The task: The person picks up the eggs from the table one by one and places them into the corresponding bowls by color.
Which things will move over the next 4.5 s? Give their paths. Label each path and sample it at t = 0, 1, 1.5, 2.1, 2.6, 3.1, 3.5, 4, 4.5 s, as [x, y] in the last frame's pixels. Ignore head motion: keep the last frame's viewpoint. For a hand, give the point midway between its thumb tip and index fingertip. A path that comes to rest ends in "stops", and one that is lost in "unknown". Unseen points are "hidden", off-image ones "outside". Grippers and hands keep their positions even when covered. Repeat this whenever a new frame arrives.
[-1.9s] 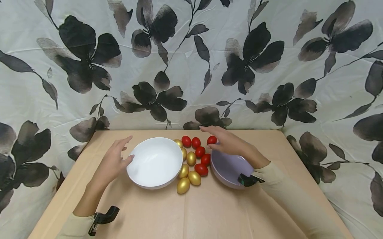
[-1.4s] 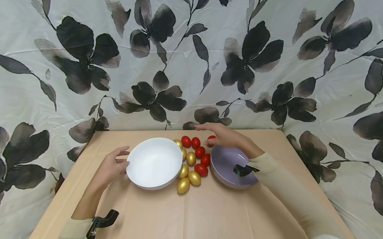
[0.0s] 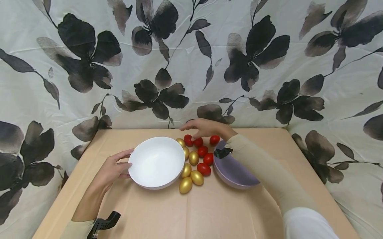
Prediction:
golden plastic egg: [180, 143] [180, 143] [179, 141] [179, 140] [180, 136] [182, 134] [185, 135] [184, 139] [181, 145]
right hand: [184, 135] [178, 140] [177, 143] [177, 143] [177, 138] [179, 134] [181, 136] [181, 140] [178, 147]

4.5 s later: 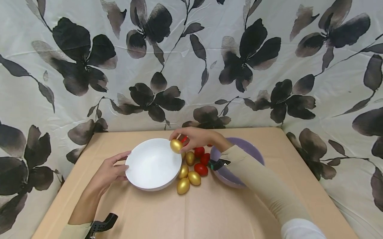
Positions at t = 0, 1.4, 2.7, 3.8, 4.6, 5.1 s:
golden plastic egg: [177, 146] [165, 161] [160, 175] stops
right hand: [174, 148] [162, 164] [157, 176] [172, 156] [181, 152] [182, 152]

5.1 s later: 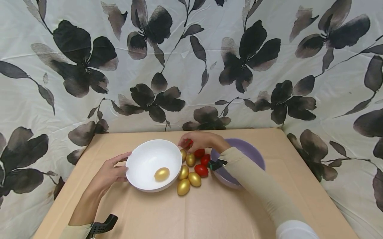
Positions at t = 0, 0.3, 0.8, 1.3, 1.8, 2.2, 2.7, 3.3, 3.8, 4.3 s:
golden plastic egg: [183, 155] [183, 155] [183, 155] [183, 155] [183, 154] [183, 153] [185, 151] [187, 148] [186, 147] [180, 150]
right hand: [182, 152] [181, 152] [179, 155] [178, 158] [178, 158] [179, 156] [182, 153] [185, 151] [183, 150] [178, 152]

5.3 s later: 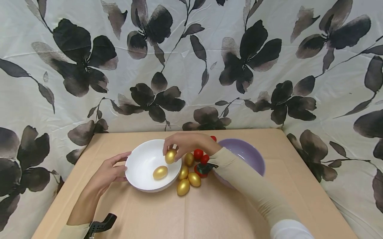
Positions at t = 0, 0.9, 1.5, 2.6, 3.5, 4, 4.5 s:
golden plastic egg: [171, 156] [169, 162] [169, 163] [162, 164] stops
right hand: [168, 160] [167, 166] [167, 166] [168, 160] [183, 153] [188, 155] [188, 158]

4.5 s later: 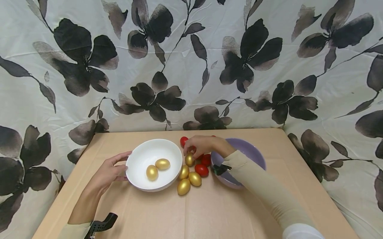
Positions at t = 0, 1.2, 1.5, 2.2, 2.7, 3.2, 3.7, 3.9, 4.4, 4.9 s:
golden plastic egg: [190, 159] [189, 159] [189, 159] [188, 158] [189, 158] [190, 156] [191, 154] [191, 154] [191, 152] [190, 151]

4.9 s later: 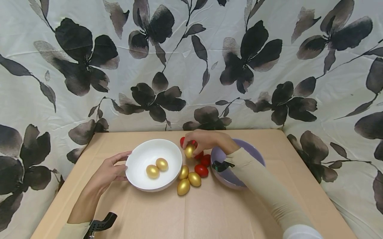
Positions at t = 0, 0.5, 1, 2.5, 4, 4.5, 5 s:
golden plastic egg: [190, 151] [186, 150] [182, 152] [171, 162] [169, 170] [167, 168] [167, 168]
right hand: [188, 154] [184, 153] [179, 154] [168, 166] [168, 170] [173, 160] [183, 157]

